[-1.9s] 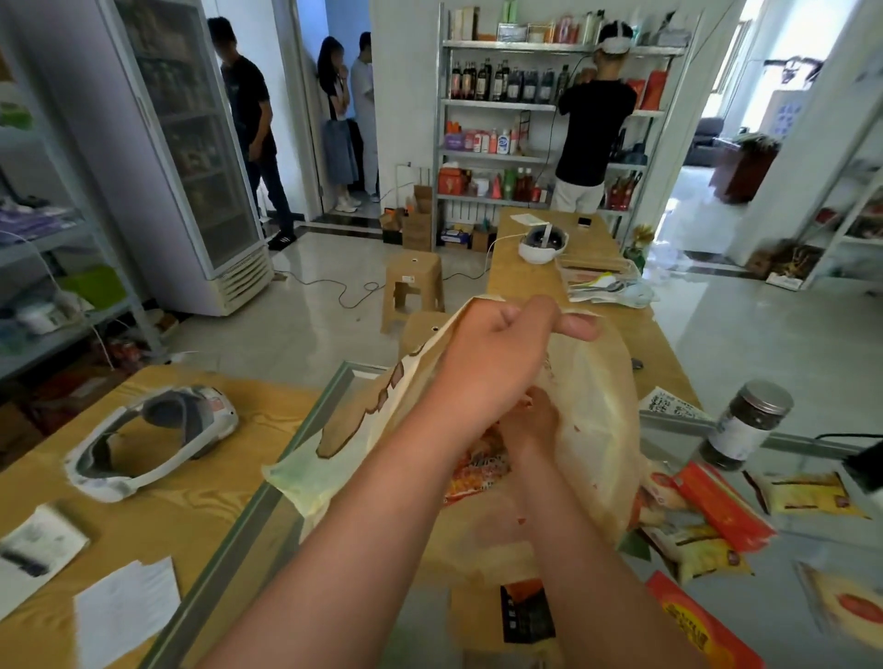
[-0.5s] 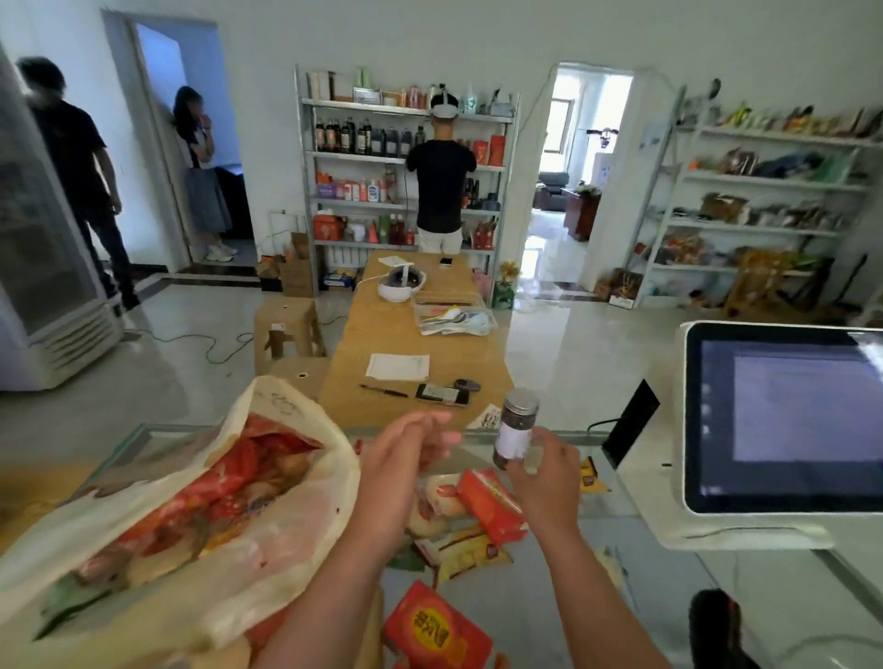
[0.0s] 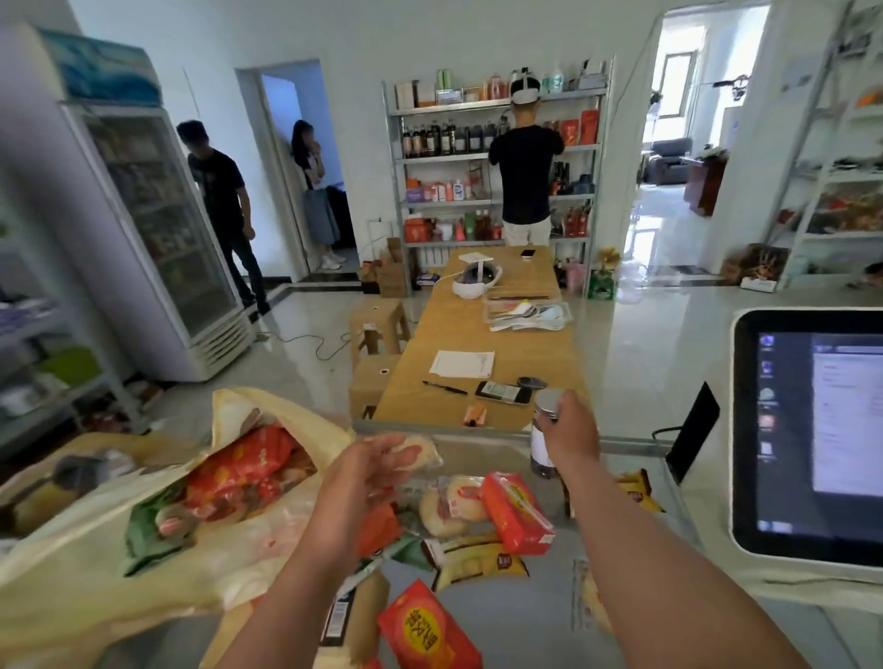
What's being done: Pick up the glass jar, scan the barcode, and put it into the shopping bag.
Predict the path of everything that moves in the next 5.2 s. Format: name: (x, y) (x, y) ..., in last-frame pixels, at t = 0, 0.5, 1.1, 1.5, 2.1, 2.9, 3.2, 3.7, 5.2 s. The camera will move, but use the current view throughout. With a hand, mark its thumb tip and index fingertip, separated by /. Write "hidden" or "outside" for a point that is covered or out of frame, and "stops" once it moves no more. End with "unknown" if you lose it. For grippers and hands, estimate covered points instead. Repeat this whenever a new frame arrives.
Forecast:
glass jar with silver lid and white label: (545, 435) (547, 445) (516, 510) (626, 524) (638, 572) (701, 564) (705, 571) (708, 575) (530, 605)
left hand: (374, 444)/(406, 440) (385, 443)/(412, 446) (503, 492)/(531, 487) (605, 504)/(621, 501) (673, 548)/(660, 546) (741, 571)/(703, 538) (744, 578)/(701, 542) (738, 578)/(698, 538) (499, 567)/(534, 587)
right hand: (539, 412)/(554, 405) (532, 416)/(560, 401) (525, 517)/(545, 489) (644, 586)/(607, 542) outside outside outside outside outside/(527, 611)

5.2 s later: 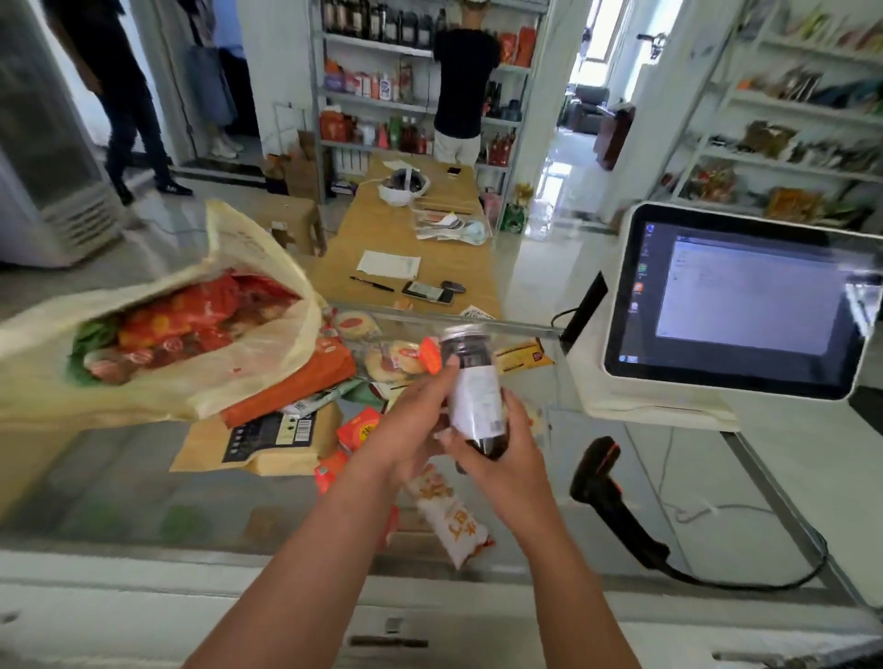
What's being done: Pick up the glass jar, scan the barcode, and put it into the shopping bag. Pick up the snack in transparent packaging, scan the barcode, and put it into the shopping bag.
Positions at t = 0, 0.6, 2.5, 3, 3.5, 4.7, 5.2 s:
glass jar with silver lid and white label: (475, 392) (144, 387) hidden hidden hidden hidden hidden
cream shopping bag with cartoon print: (179, 331) (145, 313) (139, 353) (171, 359) stops
round cracker in transparent wrapper: (403, 359) (403, 359) (403, 359) (401, 357) (400, 355) (404, 312) (474, 349)
left hand: (461, 357)/(481, 377) outside (178, 250)/(192, 252) (375, 336)/(390, 339) (371, 328)/(383, 323) (388, 318)/(398, 315) (451, 348)/(442, 351)
right hand: (445, 432)/(479, 384) (125, 392)/(161, 362) unknown

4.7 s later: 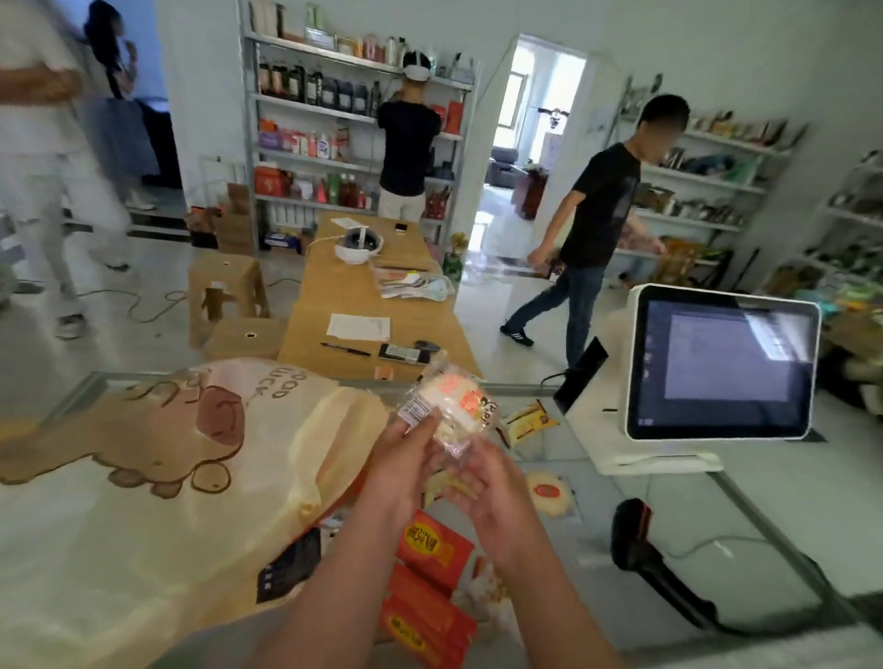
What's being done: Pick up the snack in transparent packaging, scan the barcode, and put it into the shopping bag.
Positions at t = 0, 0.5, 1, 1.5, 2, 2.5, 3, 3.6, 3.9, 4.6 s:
black handheld barcode scanner: (651, 563) (651, 563) (651, 563) (651, 563) (651, 554) (686, 548) (695, 558) (707, 557) stops
round cracker in transparent wrapper: (453, 404) (581, 449) (753, 500) (746, 491) (662, 513) (639, 514) (635, 519) stops
left hand: (442, 414)/(449, 409) (527, 446)/(505, 444) (607, 468)/(603, 462) (601, 458)/(594, 455) (597, 503)/(579, 493) (585, 524)/(565, 503) (580, 523)/(553, 505) stops
right hand: (466, 437)/(453, 440) (578, 443)/(560, 455) (643, 424)/(642, 420) (638, 506)/(638, 519) (640, 575)/(656, 536) (679, 569)/(693, 568) (688, 578)/(699, 576) (700, 574)/(715, 573) stops

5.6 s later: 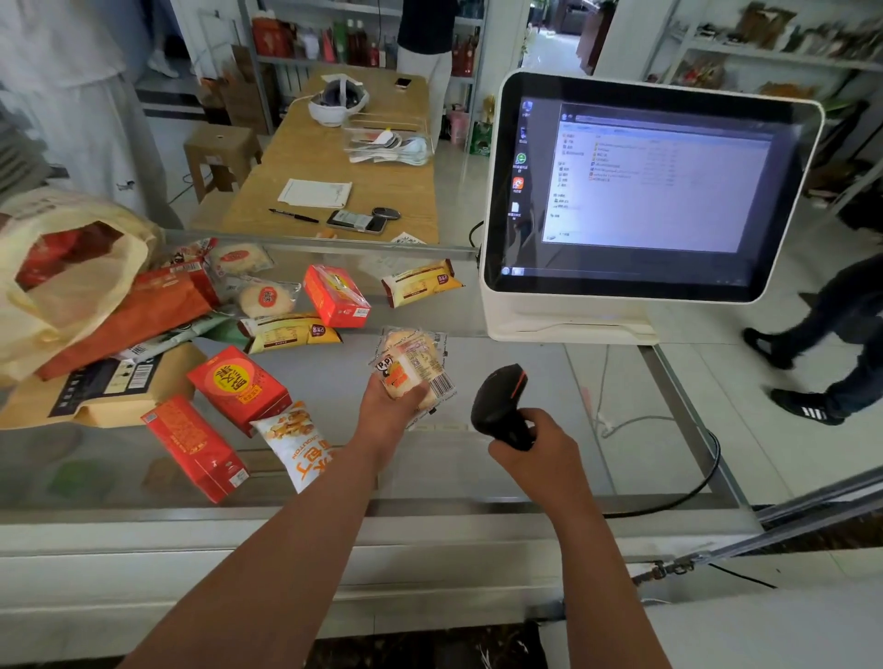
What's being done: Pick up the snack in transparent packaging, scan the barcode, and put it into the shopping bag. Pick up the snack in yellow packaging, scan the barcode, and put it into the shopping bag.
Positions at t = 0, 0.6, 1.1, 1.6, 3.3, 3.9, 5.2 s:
cream shopping bag with cartoon print: (69, 279) (69, 279) (69, 279) outside (16, 292) (67, 300) (67, 300)
round cracker in transparent wrapper: (413, 368) (396, 362) (138, 352) outside hidden hidden hidden
yellow snack packet: (291, 332) (291, 332) (291, 332) (291, 332) (291, 332) (308, 330) (286, 259)
left hand: (426, 384)/(407, 366) (391, 359)/(400, 345) (57, 363)/(38, 307) outside outside (272, 309)/(278, 300) (261, 277)/(235, 231)
right hand: (491, 438)/(505, 413) (391, 393)/(423, 346) (126, 348)/(154, 320) outside outside (331, 332)/(360, 317) (254, 279)/(286, 264)

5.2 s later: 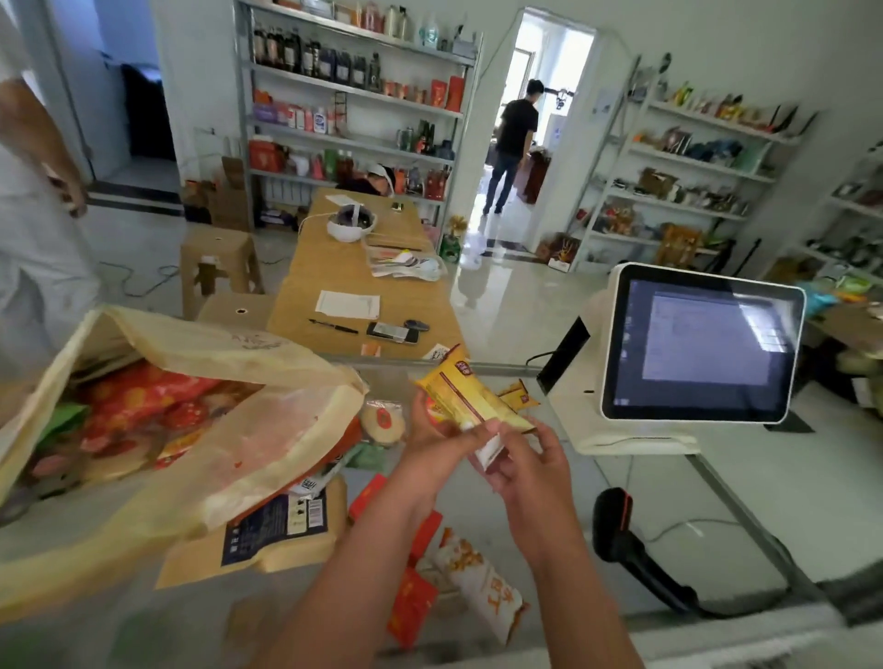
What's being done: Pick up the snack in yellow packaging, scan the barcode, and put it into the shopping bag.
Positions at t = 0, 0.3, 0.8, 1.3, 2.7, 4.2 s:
black handheld barcode scanner: (632, 552) (632, 552) (632, 552) (620, 534) (685, 532) (697, 538)
yellow snack packet: (472, 400) (488, 415) (552, 477) (536, 525) (539, 537) (538, 535)
left hand: (496, 425)/(441, 379) (503, 414)/(429, 337) (590, 441)/(588, 432) (576, 464)/(539, 482) (579, 485)/(558, 491) (576, 486)/(561, 501)
right hand: (495, 427)/(505, 412) (518, 429)/(534, 405) (603, 427)/(594, 423) (611, 571)/(621, 510) (673, 558)/(672, 523) (684, 562)/(686, 534)

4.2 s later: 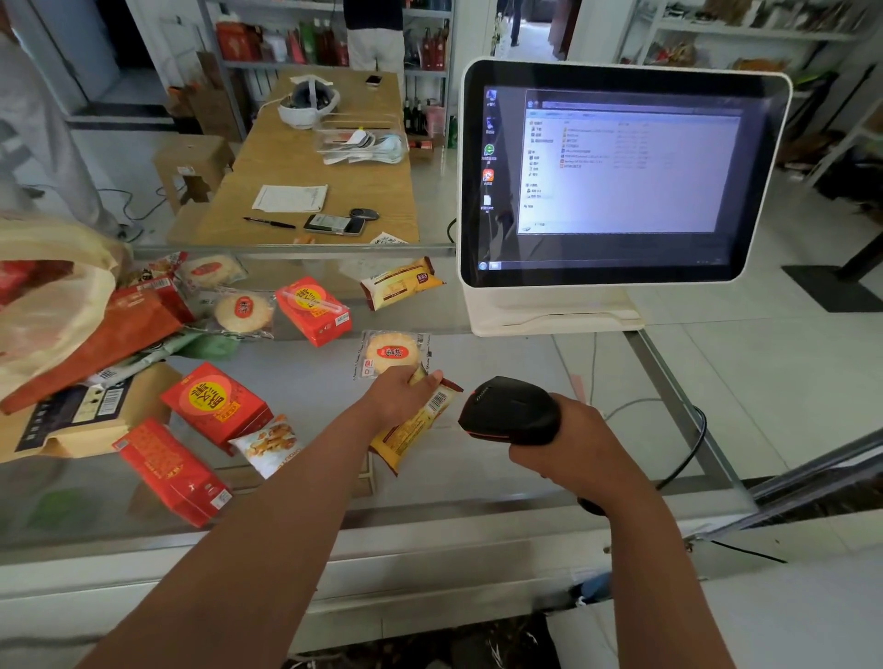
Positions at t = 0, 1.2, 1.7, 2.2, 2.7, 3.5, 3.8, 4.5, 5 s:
black handheld barcode scanner: (519, 418) (522, 421) (524, 418) (519, 428) (513, 429) (518, 418) (518, 419) (512, 449) hidden
yellow snack packet: (415, 421) (415, 420) (415, 421) (417, 423) (415, 425) (416, 424) (415, 425) (395, 409) outside
left hand: (439, 368)/(431, 386) (442, 371)/(424, 373) (444, 372)/(429, 377) (444, 372)/(432, 387) (442, 372)/(431, 377) (443, 372)/(426, 370) (441, 370)/(431, 383) (417, 344)/(405, 375) outside
right hand: (507, 445)/(511, 414) (511, 447)/(515, 414) (512, 443)/(518, 409) (510, 456)/(512, 424) (504, 455)/(506, 424) (507, 440)/(514, 412) (504, 454)/(520, 417) (438, 397)/(469, 350) outside

